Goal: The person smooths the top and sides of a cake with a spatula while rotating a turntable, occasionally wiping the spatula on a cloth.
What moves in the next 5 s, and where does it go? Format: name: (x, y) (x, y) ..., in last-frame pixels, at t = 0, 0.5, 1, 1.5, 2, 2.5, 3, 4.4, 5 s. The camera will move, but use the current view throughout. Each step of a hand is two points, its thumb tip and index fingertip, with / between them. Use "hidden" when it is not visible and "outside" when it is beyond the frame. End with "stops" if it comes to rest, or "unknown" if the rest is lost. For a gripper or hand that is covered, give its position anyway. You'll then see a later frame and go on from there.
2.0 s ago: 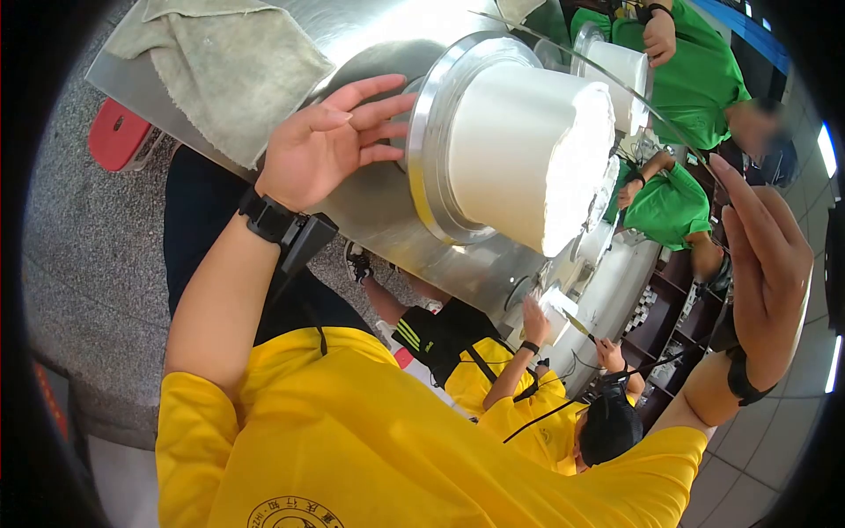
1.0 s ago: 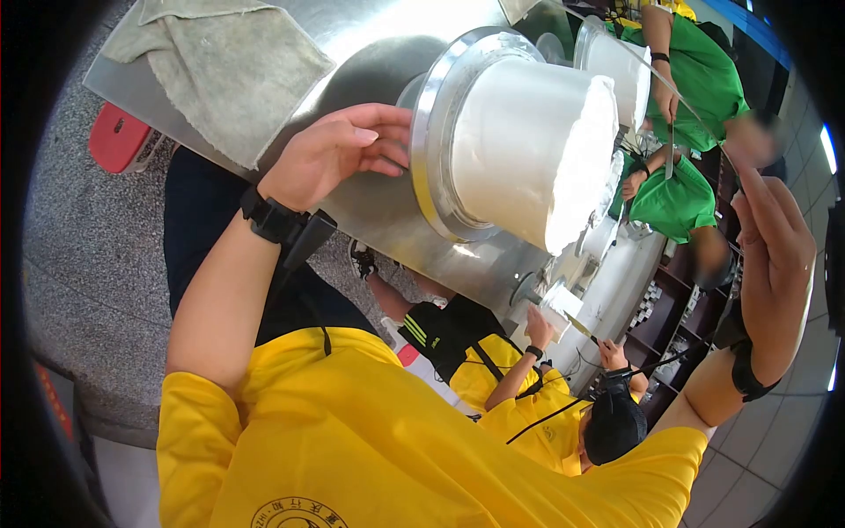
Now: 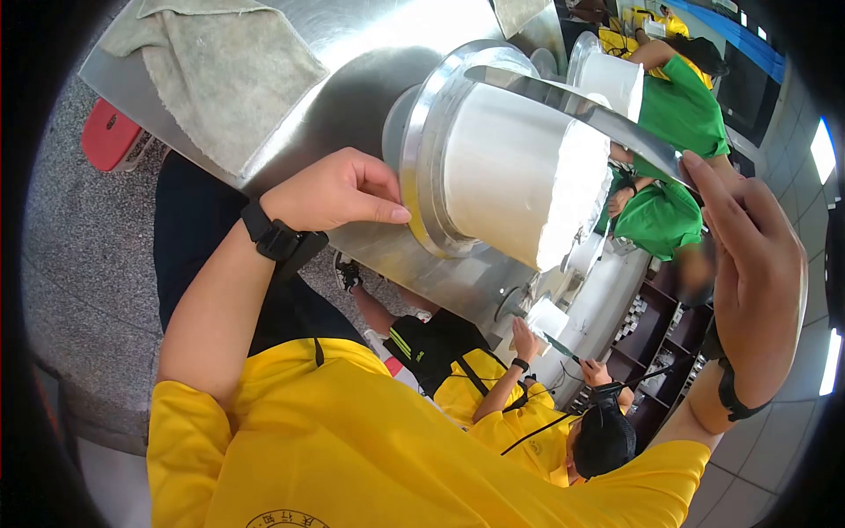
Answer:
long metal icing spatula with black handle: (623, 132) (638, 107) (607, 124) (600, 129) (596, 133) (599, 138) (598, 141) (595, 153) (593, 159)
left hand: (405, 218)/(403, 216) (406, 216)/(401, 215) (403, 206)/(398, 204) (402, 201)/(398, 199) (403, 198)/(400, 197) (400, 190)/(404, 188) (397, 171)/(409, 159) (356, 125)/(398, 89) (336, 112)/(385, 72)
right hand: (728, 220)/(696, 172) (733, 187)/(704, 140) (721, 200)/(685, 155) (713, 201)/(678, 156) (713, 210)/(676, 158) (708, 216)/(676, 164) (704, 224)/(674, 170) (701, 235)/(669, 185) (702, 243)/(667, 191)

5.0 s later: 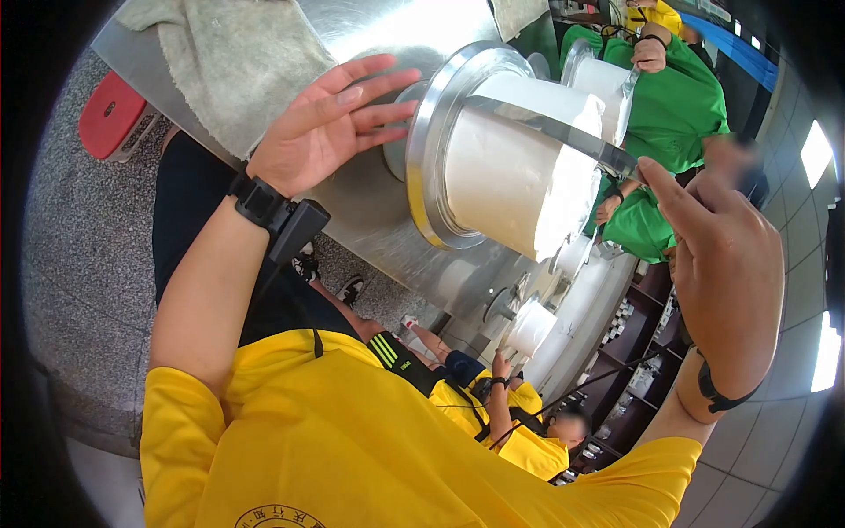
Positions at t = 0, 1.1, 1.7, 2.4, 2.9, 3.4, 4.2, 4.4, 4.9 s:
long metal icing spatula with black handle: (588, 144) (583, 161) (579, 170) (600, 165) (590, 143) stops
left hand: (350, 92)/(394, 62) (400, 153)/(413, 140) (388, 131)/(412, 103) (397, 139)/(415, 114) (404, 164)/(406, 158) (404, 171)/(405, 164) (404, 165)/(405, 158) (404, 159)/(405, 155) (403, 150)/(410, 145)
right hand: (690, 219)/(656, 171) (682, 235)/(651, 186) (681, 246)/(648, 196) (701, 256)/(674, 208) (695, 216)/(670, 179) (697, 212)/(669, 175) (688, 211)/(660, 174) stops

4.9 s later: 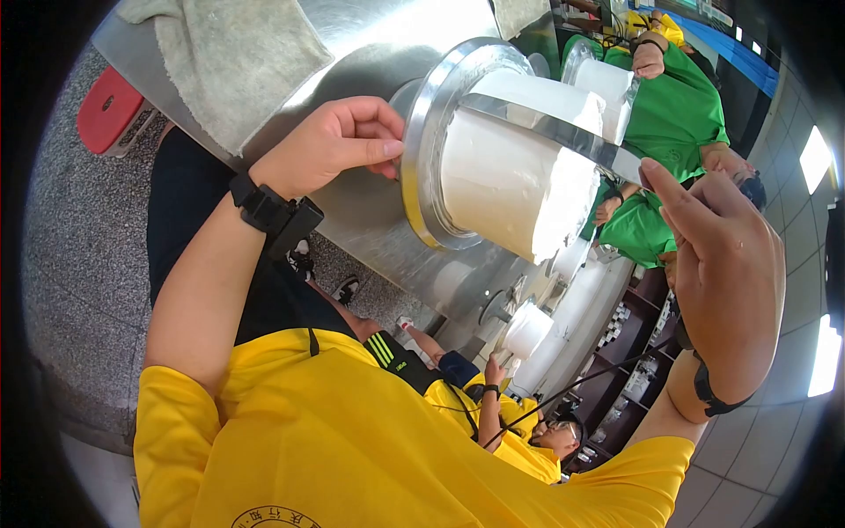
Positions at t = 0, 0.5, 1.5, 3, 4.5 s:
long metal icing spatula with black handle: (588, 145) (587, 145) (583, 155) (570, 191) (557, 261)
left hand: (397, 147)/(405, 142) (390, 131)/(409, 111) (355, 90)/(389, 61) (317, 58)/(383, 32) unknown
right hand: (692, 218)/(661, 177) (688, 219)/(661, 178) (686, 234)/(656, 186) (668, 284)/(642, 226) (642, 327)/(617, 281)

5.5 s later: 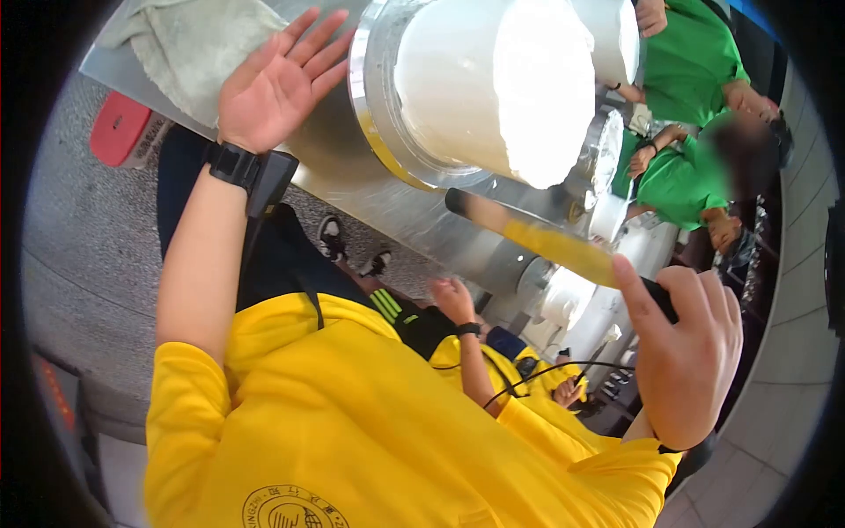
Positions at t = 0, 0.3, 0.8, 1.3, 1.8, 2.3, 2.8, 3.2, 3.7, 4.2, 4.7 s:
long metal icing spatula with black handle: (561, 249) (596, 247) (578, 271) (554, 271) (537, 249) (505, 220) (510, 187) (524, 184) (534, 177) (541, 172) (551, 179)
metal turntable with white frosted cake: (459, 90) (452, 76) (451, 62) (451, 62) (451, 62) (450, 52) (442, 45) (453, 53) (462, 59) (458, 56) (453, 50)
left hand: (268, 39)/(322, 13) (300, 63)/(348, 54) (328, 125)/(356, 106) (392, 160)/(407, 140) (422, 163)/(431, 154) (425, 131)/(430, 127) (413, 134)/(415, 122) (429, 161)/(427, 142) (431, 174)/(438, 162) (433, 174)/(427, 158) (416, 164)/(426, 150)
right hand: (650, 314)/(628, 261) (640, 322)/(645, 292) (560, 348)/(538, 331) (533, 336)/(520, 310) (512, 301)/(509, 278) (484, 269)/(484, 237) (484, 248)/(488, 217) (496, 251)/(500, 221) (504, 241)/(508, 213) (502, 233)/(524, 208) (521, 231)/(536, 206)

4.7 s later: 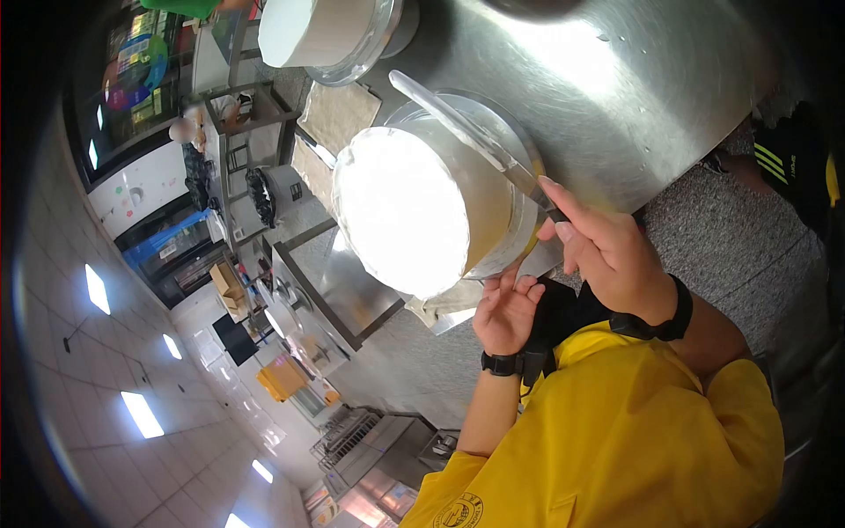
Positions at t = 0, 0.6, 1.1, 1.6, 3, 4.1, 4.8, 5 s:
long metal icing spatula with black handle: (500, 158) (532, 168) (565, 127) (566, 126) (579, 242) (557, 209) (550, 202) (567, 189)
metal turntable with white frosted cake: (433, 195) (438, 194) (448, 188) (458, 176) (453, 170) (450, 177) stops
left hand: (492, 294)/(497, 263) (441, 293)/(463, 280) (419, 296)/(439, 275) (418, 295)/(433, 266) (433, 296)/(443, 271) (477, 296)/(482, 273) stops
right hand: (568, 232)/(544, 186) (598, 239)/(573, 217) (670, 191)/(644, 158) (710, 177)/(661, 133) (696, 290)/(659, 257) (618, 268)/(599, 242) (612, 266)/(596, 237) (621, 257)/(607, 228)

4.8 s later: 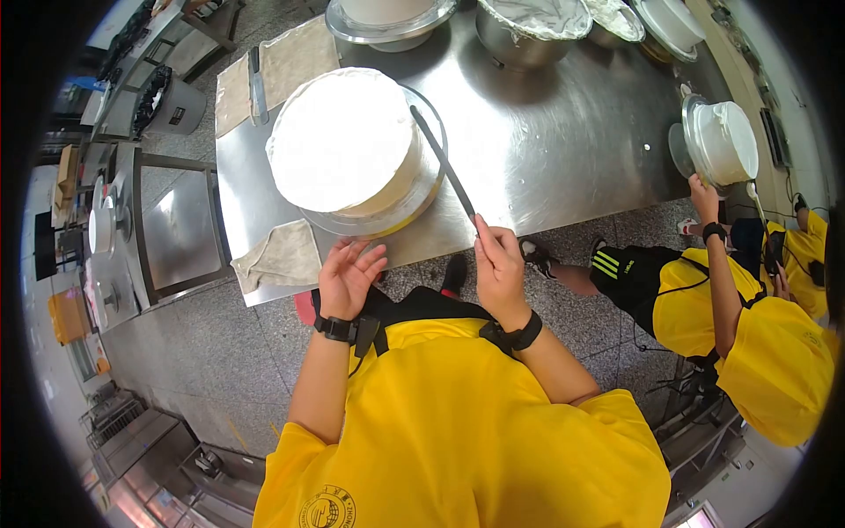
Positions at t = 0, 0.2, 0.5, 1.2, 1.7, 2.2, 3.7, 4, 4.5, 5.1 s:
long metal icing spatula with black handle: (456, 183) (469, 183) (466, 188) (460, 200) (482, 202) (490, 224) (451, 193) stops
left hand: (344, 248)/(352, 235) (346, 247)/(356, 235) (350, 249)/(359, 235) (352, 250)/(361, 234) (344, 250)/(352, 235) (326, 246)/(338, 236) (378, 250)/(396, 237) (379, 251)/(395, 241) (379, 251)/(393, 242) (378, 251)/(394, 229)

